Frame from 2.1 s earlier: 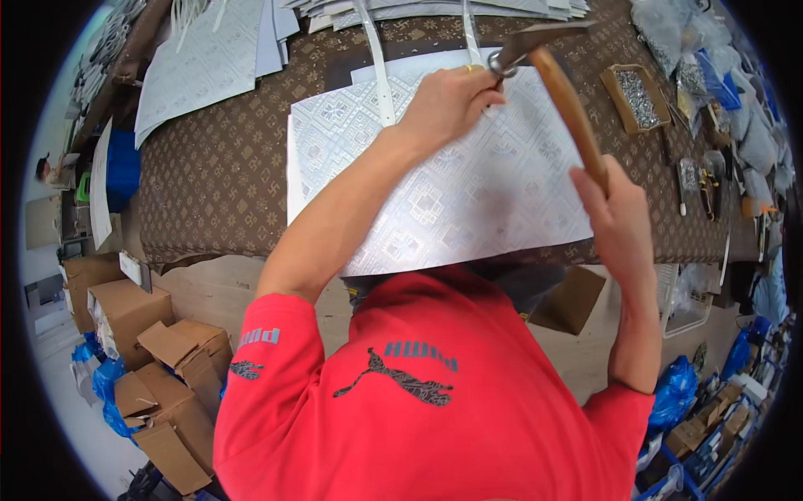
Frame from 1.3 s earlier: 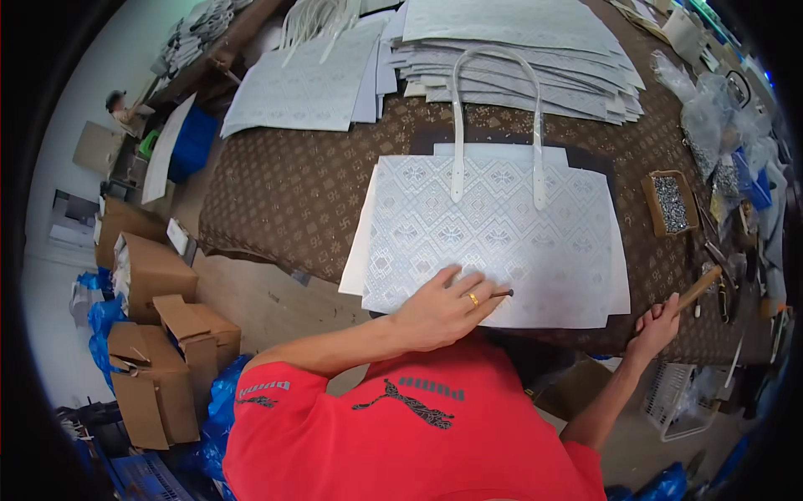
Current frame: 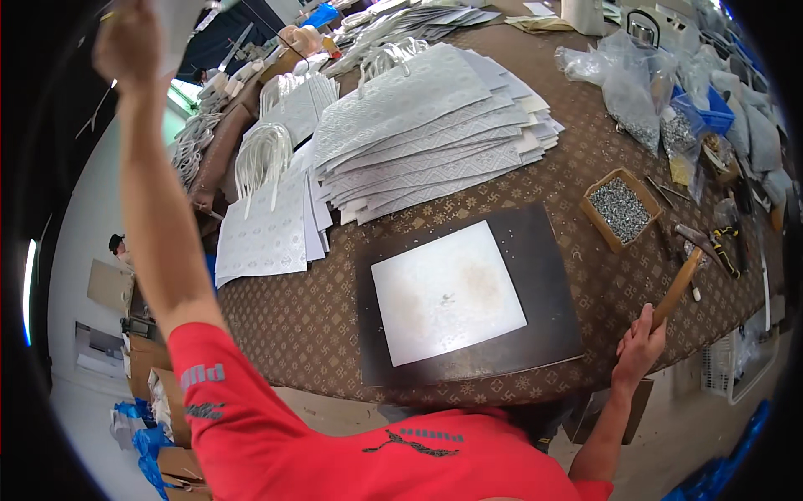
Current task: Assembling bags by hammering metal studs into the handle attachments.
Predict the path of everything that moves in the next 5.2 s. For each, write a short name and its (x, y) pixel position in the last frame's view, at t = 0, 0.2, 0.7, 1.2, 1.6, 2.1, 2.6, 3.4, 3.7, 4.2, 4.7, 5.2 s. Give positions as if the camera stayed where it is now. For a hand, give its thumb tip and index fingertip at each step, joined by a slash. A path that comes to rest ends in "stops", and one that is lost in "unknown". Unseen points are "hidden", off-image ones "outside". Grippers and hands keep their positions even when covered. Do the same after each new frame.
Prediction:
wooden-handled hammer: (678, 286) (679, 286) (687, 288) (685, 278) (684, 277) (685, 284) (675, 283) (590, 278) (522, 293) (471, 280) (402, 284) (462, 279)
small metal punch: hidden hidden (376, 123) (272, 247) (339, 290) (517, 378) (355, 292) (361, 264) (385, 267) (386, 264) (388, 267) (381, 279)
white patterned bag panel with handle: (182, 25) outside (396, 105) (362, 140) (362, 140) (362, 140) (362, 140) (362, 140) hidden hidden hidden hidden
white patterned bag panel with handle: (263, 233) (263, 233) (263, 233) (254, 241) (184, 219) (433, 324) (459, 330) stops
left hand: outside (309, 26)/(324, 11) (380, 146)/(382, 134) (275, 270)/(275, 252) (184, 253)/(180, 244) (494, 395)/(498, 386) (370, 317)/(366, 282) (368, 275)/(368, 269) (386, 273)/(387, 268) (391, 278)/(391, 272) (394, 280)/(392, 275) (386, 289)/(388, 288)
right hand: (651, 305)/(644, 318) (653, 305)/(646, 318) (652, 304)/(647, 320) (659, 294)/(654, 312) (658, 295)/(653, 312) (657, 300)/(654, 319) (645, 303)/(642, 323) (560, 328)/(555, 354) (513, 347)/(514, 368) (472, 339)/(479, 359) (419, 311)/(437, 322) (472, 345)/(481, 358)

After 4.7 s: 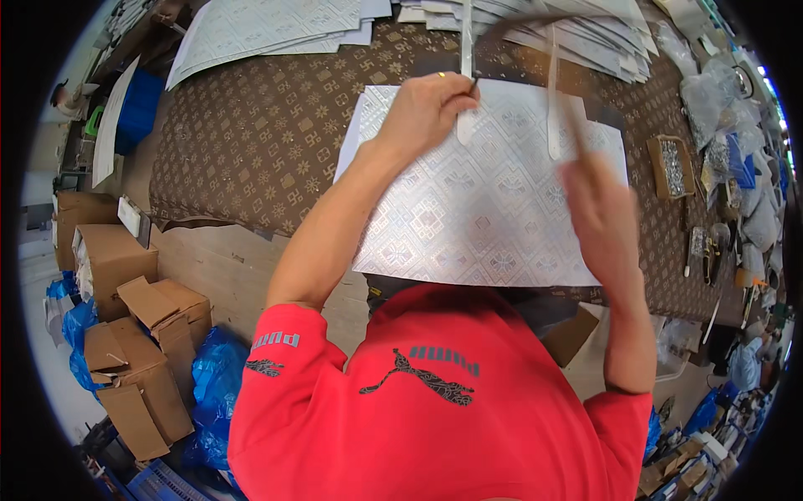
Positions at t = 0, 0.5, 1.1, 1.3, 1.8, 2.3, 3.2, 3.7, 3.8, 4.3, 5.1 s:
wooden-handled hammer: (571, 113) (624, 145) (746, 237) (565, 129) (706, 187) (691, 186) (728, 204) (702, 198) (699, 196) (765, 283) (690, 248)
small metal punch: (474, 86) (464, 96) (474, 107) (477, 109) (550, 89) (557, 100) (560, 93) (561, 122) (561, 123) (571, 128) (495, 217)
left hand: (476, 104)/(473, 98) (468, 110)/(465, 110) (474, 125)/(468, 120) (472, 123)/(464, 120) (550, 100)/(543, 98) (561, 116)/(555, 112) (568, 114)/(557, 108) (562, 136)/(557, 130) (562, 138)/(557, 132) (569, 145)/(562, 138) (473, 243)/(503, 227)
right hand: (595, 154)/(587, 175) (608, 217)/(601, 235) (713, 244)/(677, 244) (573, 198)/(578, 220) (675, 231)/(660, 252) (664, 227)/(651, 250) (696, 241)/(681, 266) (674, 237)/(662, 261) (672, 234)/(660, 258) (749, 281)/(727, 285) (665, 261)/(654, 276)

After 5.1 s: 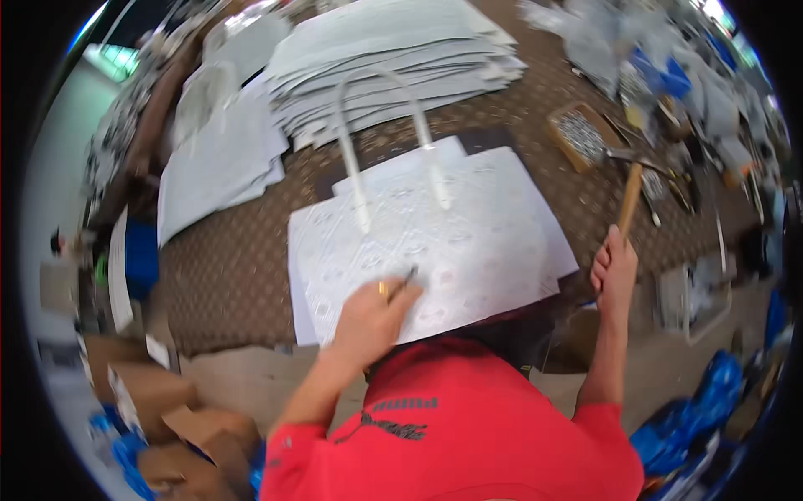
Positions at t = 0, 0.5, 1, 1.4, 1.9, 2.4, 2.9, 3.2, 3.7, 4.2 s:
wooden-handled hammer: (631, 197) (671, 210) (659, 219) (642, 237) (649, 239) (650, 234) (649, 232) (649, 232) (649, 236) hidden
small metal punch: (408, 278) (383, 278) (382, 115) (384, 39) (209, 155) (215, 166) (197, 159) (204, 151) (218, 152) (210, 152)
white patterned bag panel with handle: (420, 250) (428, 234) outside (391, 35) stops
white patterned bag panel with handle: (213, 169) (213, 169) (213, 169) (213, 169) (213, 169) (213, 169) (207, 157) (211, 150) (210, 154) (205, 149)
stack of white bag panels with handles: (221, 174) (221, 174) (221, 174) (221, 174) (221, 174) (221, 174) (213, 158) (217, 152) (218, 156) (213, 151)
left hand: (399, 306)/(416, 283) (379, 310)/(392, 293) (149, 0)/outside (376, 62)/(384, 54) (222, 179)/(215, 160) (215, 197)/(216, 169) (208, 182)/(205, 165) (210, 182)/(208, 158) (217, 187)/(217, 158) (209, 178)/(209, 158)
right hand: (613, 226)/(608, 248) (655, 240)/(635, 254) (640, 242)/(625, 256) (612, 257)/(601, 275) (620, 248)/(608, 269) (626, 243)/(611, 263) stops

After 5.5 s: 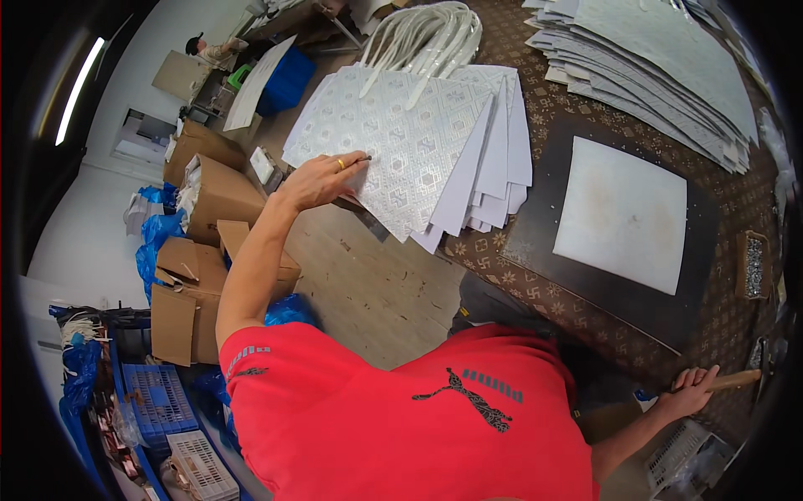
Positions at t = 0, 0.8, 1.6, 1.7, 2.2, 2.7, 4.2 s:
wooden-handled hammer: (734, 380) (734, 382) (736, 353) (734, 342) (746, 272) (707, 215) (695, 250)
small metal punch: (364, 159) hidden (603, 346) (607, 330) (615, 237) (608, 153) (615, 173)
white patterned bag panel with handle: (389, 140) (448, 105) (599, 257) (597, 253) (599, 256) (598, 281) (606, 278)
left hand: (352, 193)/(366, 163) (307, 101)/(323, 84) (581, 342)/(599, 340) (578, 338)/(600, 328) (580, 167)/(575, 137) (608, 183)/(604, 157) (614, 188)/(616, 184)
right hand: (718, 365)/(703, 381) (716, 370)/(701, 383) (707, 356)/(697, 362) (706, 348)/(696, 356) (706, 294)/(710, 295) (685, 255)/(696, 249) (670, 294)/(664, 308)

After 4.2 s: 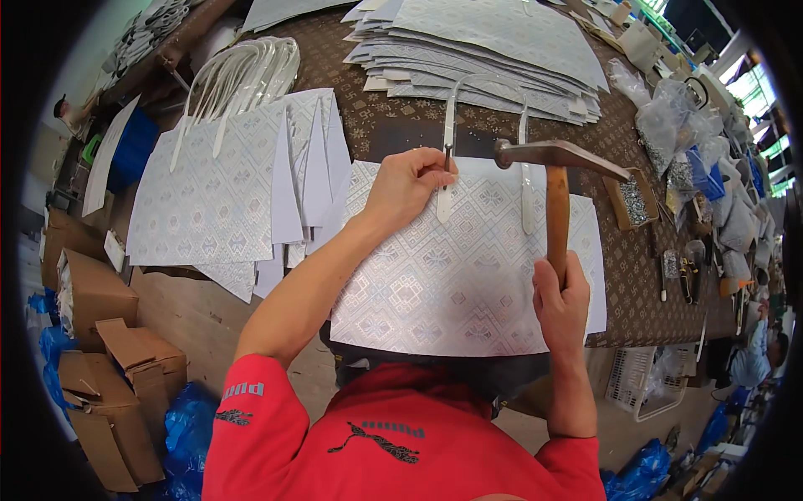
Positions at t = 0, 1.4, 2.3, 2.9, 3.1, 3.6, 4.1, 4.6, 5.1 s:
wooden-handled hammer: (557, 207) (608, 212) (683, 194) (652, 224) (640, 227) (635, 233) (601, 211) (639, 246) (682, 229)
small metal punch: (447, 163) hidden (453, 184) (493, 156) (521, 166) (531, 177) (538, 187) (532, 196) (538, 200)
left hand: (449, 178)/(450, 173) (449, 176)/(439, 177) (458, 204)/(446, 200) (495, 168)/(486, 171) (525, 182)/(521, 183) (534, 191)/(530, 190) (542, 201)/(532, 196) (534, 208)/(529, 207) (539, 215)/(534, 212)
right hand: (545, 258)/(543, 273) (583, 270)/(578, 283) (606, 259)/(603, 275) (626, 284)/(621, 297) (620, 287)/(615, 300) (616, 286)/(610, 299) (604, 263)/(608, 273) (623, 297)/(618, 310) (651, 289)/(646, 301)

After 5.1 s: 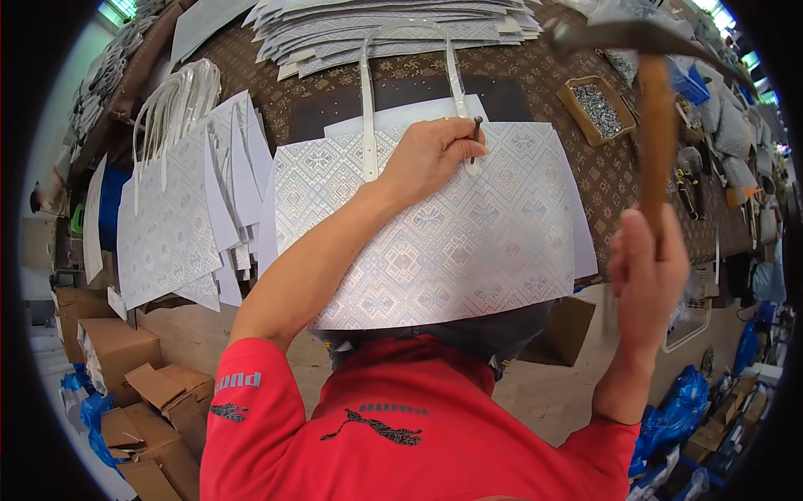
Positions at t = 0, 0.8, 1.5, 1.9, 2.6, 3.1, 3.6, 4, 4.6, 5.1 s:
wooden-handled hammer: (656, 125) (655, 171) (666, 199) (672, 209) (682, 218) (680, 218) (678, 217) (676, 217) (670, 214) (669, 211)
small metal punch: (476, 133) (443, 187) outside outside hidden hidden (145, 256) (209, 257) (467, 255) (396, 179)
white patterned bag panel with handle: (429, 225) (429, 225) hidden outside outside stops
white patterned bag panel with handle: (167, 228) (167, 228) (167, 228) (167, 228) (167, 228) (180, 231) (174, 212) (55, 135) (378, 202) (374, 218)
left hand: (480, 149)/(477, 147) (427, 227)/(444, 191) unknown
right hand: (632, 210)/(629, 226) (639, 211)/(633, 231) (645, 217)/(633, 227) (650, 222)/(638, 232) (652, 225)/(655, 222) (656, 217)/(660, 211) (651, 219)/(658, 210) (649, 219)/(653, 215) (645, 219)/(638, 222) (644, 218)/(635, 224)

